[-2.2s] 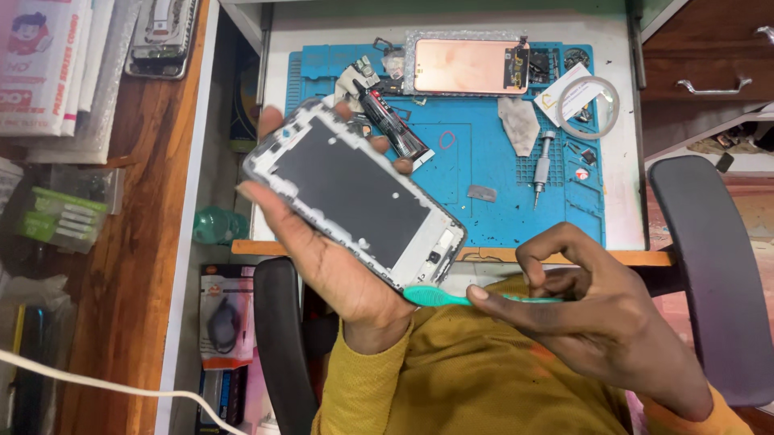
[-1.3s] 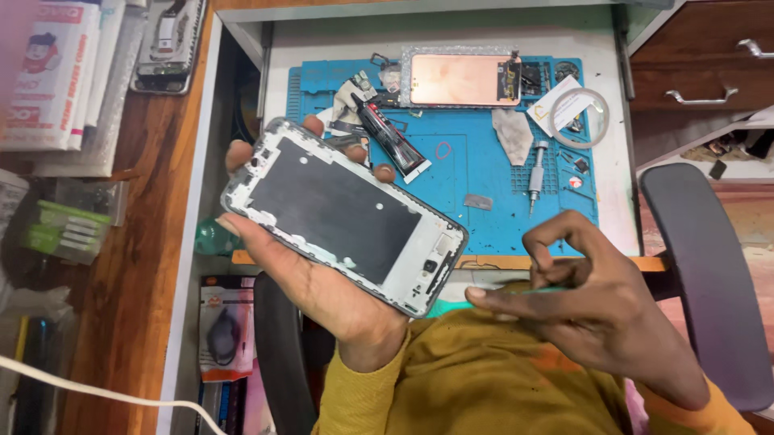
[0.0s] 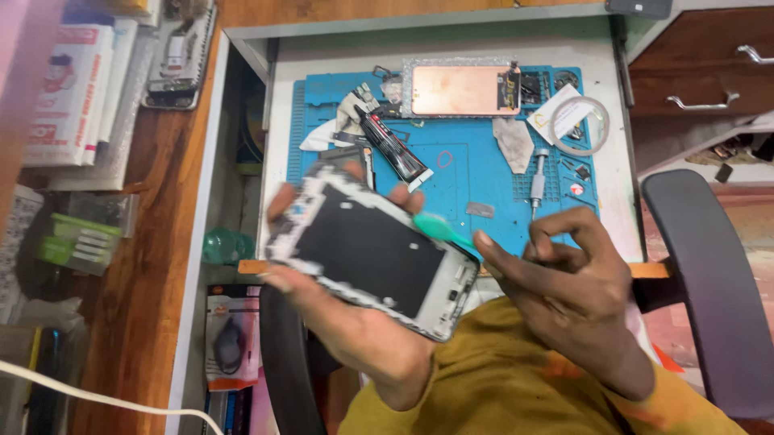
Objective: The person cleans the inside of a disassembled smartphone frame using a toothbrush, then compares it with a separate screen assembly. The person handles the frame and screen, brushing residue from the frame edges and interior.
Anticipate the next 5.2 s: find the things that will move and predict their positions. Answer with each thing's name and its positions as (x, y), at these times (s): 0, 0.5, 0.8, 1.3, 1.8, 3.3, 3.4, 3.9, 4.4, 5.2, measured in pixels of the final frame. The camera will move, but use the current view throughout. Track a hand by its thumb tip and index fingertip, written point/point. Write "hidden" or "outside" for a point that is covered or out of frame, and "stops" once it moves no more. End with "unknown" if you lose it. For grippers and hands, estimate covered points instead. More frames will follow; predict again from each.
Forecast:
disassembled smartphone frame: (373, 250) (436, 268) (434, 271) (477, 277) (481, 305) (462, 311) (466, 313) (398, 251) (408, 219) (404, 224)
green toothbrush: (469, 248) (469, 218) (481, 226) (469, 191) (564, 219) (618, 154) (628, 142) (577, 156) (576, 158) (574, 163)
left hand: (262, 273)/(292, 184) (337, 274)/(380, 196) (346, 268)/(398, 196) (398, 274)/(443, 212) (371, 254)/(428, 200) (361, 254)/(424, 180) (363, 253)/(428, 183) (362, 192)/(381, 161) (372, 174)/(405, 153) (358, 177)/(402, 156)
right hand: (493, 263)/(486, 236) (490, 245)/(491, 212) (500, 248)/(499, 216) (511, 243)/(513, 208) (568, 239)/(581, 204) (623, 189)/(643, 147) (629, 181)/(657, 135) (587, 160)/(602, 132) (475, 114)/(468, 61) (469, 90)/(460, 60)

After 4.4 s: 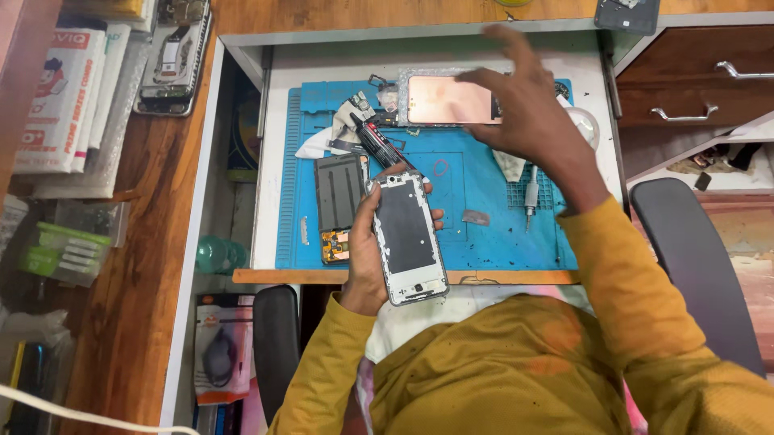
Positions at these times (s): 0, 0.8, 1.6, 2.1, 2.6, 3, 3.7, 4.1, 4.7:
disassembled smartphone frame: (408, 236) (404, 240) (407, 254) (404, 279) (451, 350) (459, 365) (397, 267) (394, 254) (389, 249)
copper-backed screen assembly: (460, 100) (457, 106) (468, 201) (452, 213) (520, 290) (542, 315) (466, 246) (447, 265) (434, 266)
left hand: (372, 191)/(404, 171) (359, 194)/(401, 173) (447, 239)/(440, 231) (446, 259)/(449, 266) (479, 314)/(479, 308) (487, 330)/(501, 323) (328, 219)/(330, 165) (338, 199)/(370, 156) (347, 198)/(385, 157)
right hand: (471, 132)/(464, 82) (465, 110)/(456, 81) (496, 191)/(487, 139) (557, 159)/(572, 105) (533, 230)/(484, 202) (572, 252)/(503, 267) (500, 229)/(482, 207) (483, 248)/(469, 219) (473, 250)/(463, 233)

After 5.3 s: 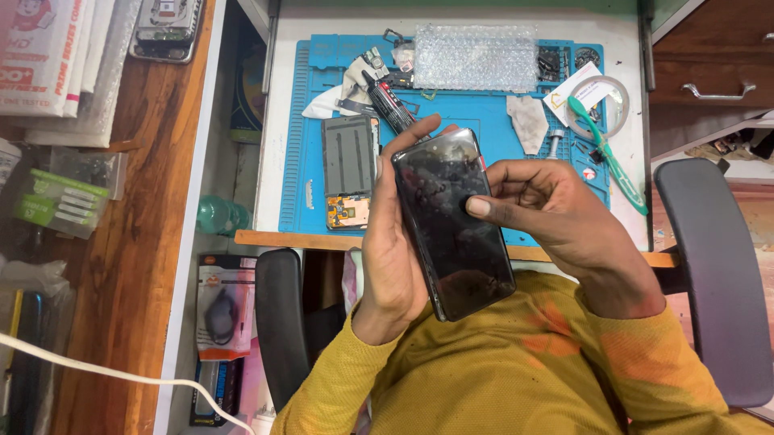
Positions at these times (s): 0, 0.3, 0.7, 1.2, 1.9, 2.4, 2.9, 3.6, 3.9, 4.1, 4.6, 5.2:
disassembled smartphone frame: (417, 242) (420, 244) (419, 245) (424, 260) (417, 209) (425, 237) (432, 182) (427, 182) (388, 227) (395, 218) (398, 213) (388, 199)
copper-backed screen assembly: (455, 224) (453, 226) (454, 228) (453, 230) (453, 243) (453, 255) (415, 215) (407, 214) (408, 188) (409, 187) (413, 183) (424, 171)
left hand: (375, 161)/(430, 122) (374, 164)/(434, 127) (376, 167)/(438, 134) (392, 194)/(447, 147) (461, 220)/(458, 162) (463, 254)/(473, 195) (347, 170)/(346, 100) (322, 162)/(334, 95) (340, 125)/(339, 73) (357, 118)/(349, 85) (364, 112)/(342, 73) (293, 129)/(362, 74)
right hand: (476, 209)/(477, 208) (474, 211)/(472, 208) (476, 215)/(473, 209) (470, 224)/(485, 173) (476, 254)/(509, 199) (477, 282)/(520, 230) (541, 251)/(518, 234) (532, 264)/(509, 242) (523, 202)/(500, 175) (517, 198)/(500, 169) (510, 231)/(506, 174) (513, 226)/(496, 173)

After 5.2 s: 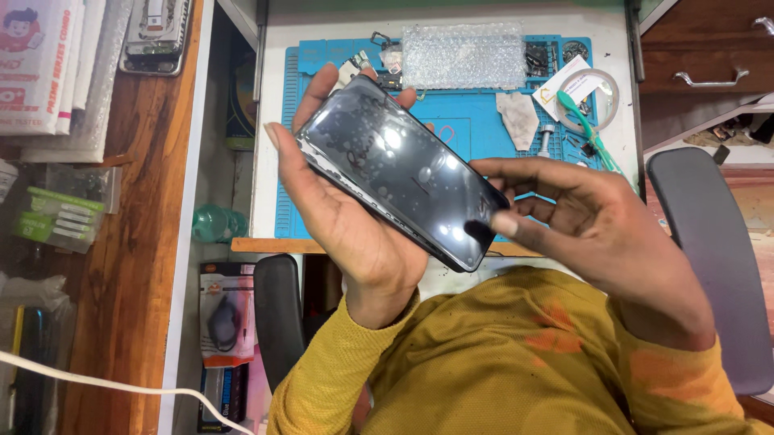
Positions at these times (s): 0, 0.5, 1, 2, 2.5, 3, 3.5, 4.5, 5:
disassembled smartphone frame: (369, 202) (387, 205) (394, 208) (384, 184) (395, 204) (412, 211) (451, 207) (455, 233) (451, 243)
copper-backed screen assembly: (405, 173) (416, 169) (419, 170) (454, 167) (443, 176) (445, 179) (468, 194) (478, 169) (483, 173)
left hand: (269, 136)/(338, 78) (287, 128)/(367, 87) (303, 125)/(375, 85) (298, 125)/(386, 93) (310, 123)/(386, 86) (328, 119)/(397, 79) (401, 74)/(425, 61) (421, 74)/(435, 54) (405, 85)/(430, 53)
right hand: (498, 224)/(480, 172) (494, 204)/(477, 194) (474, 206)/(458, 158) (497, 182)/(485, 170) (481, 188)/(467, 177) (482, 185)/(466, 172) (486, 179)/(458, 174) (490, 182)/(466, 167) (497, 187)/(481, 176)

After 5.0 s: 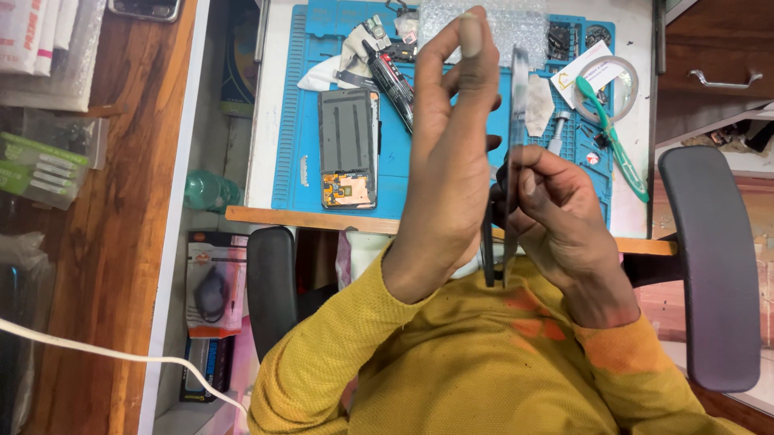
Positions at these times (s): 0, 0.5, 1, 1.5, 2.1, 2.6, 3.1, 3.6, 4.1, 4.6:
disassembled smartphone frame: (487, 236) (474, 167) (465, 173) (461, 174) (455, 189) (465, 179) (499, 182) (492, 177) (483, 166) (472, 170)
copper-backed screen assembly: (514, 163) (541, 161) (553, 171) (535, 173) (513, 170) (530, 173) (693, 103) (666, 114) (624, 179) (565, 183)
left hand: (467, 54)/(483, 22) (398, 64)/(498, 51) (390, 51)/(522, 23) (396, 52)/(527, 19) (400, 64)/(521, 59) (399, 55)/(527, 33) (400, 50)/(525, 19) (385, 46)/(510, 6) (353, 57)/(496, 25) (372, 69)/(516, 24)
right hand: (529, 179)/(510, 166) (573, 182)/(556, 163) (578, 210)/(586, 191) (563, 209)/(570, 185) (550, 210)/(555, 176) (566, 199)/(563, 174) (734, 119)/(727, 115) (694, 137)/(697, 117) (628, 234)/(636, 214) (587, 227)/(598, 204)

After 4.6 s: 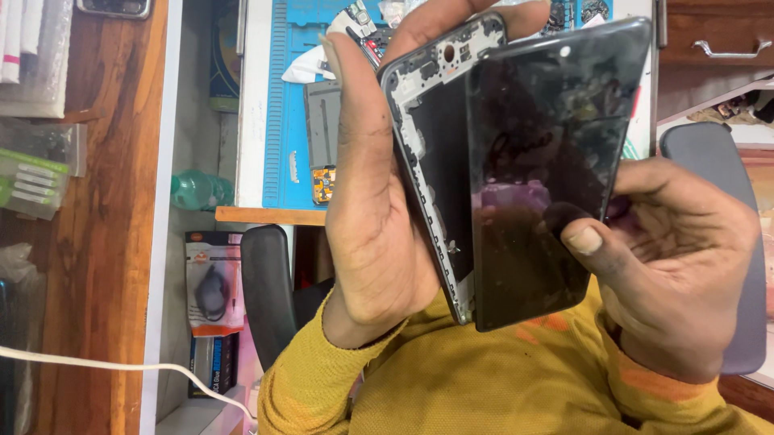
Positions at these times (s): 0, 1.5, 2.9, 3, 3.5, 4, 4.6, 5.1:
disassembled smartphone frame: (441, 169) (439, 215) (469, 145) (470, 132) (475, 124) (474, 126) (478, 134) (486, 133)
copper-backed screen assembly: (547, 175) (492, 171) (485, 149) (506, 117) (519, 64) (518, 71) (517, 79) (528, 73)
left hand: (324, 64)/(480, 5) (355, 80)/(494, 60) (477, 40)/(410, 12) (509, 70)/(424, 14) (525, 98)/outside (527, 95)/outside (521, 96)/outside (531, 94)/outside
right hand: (570, 222)/(582, 197) (530, 205)/(535, 170) (471, 198)/(456, 142) (492, 184)/(457, 152) (573, 170)/(449, 159) (568, 195)/(442, 180) (576, 208)/(445, 186) (580, 205)/(441, 177)

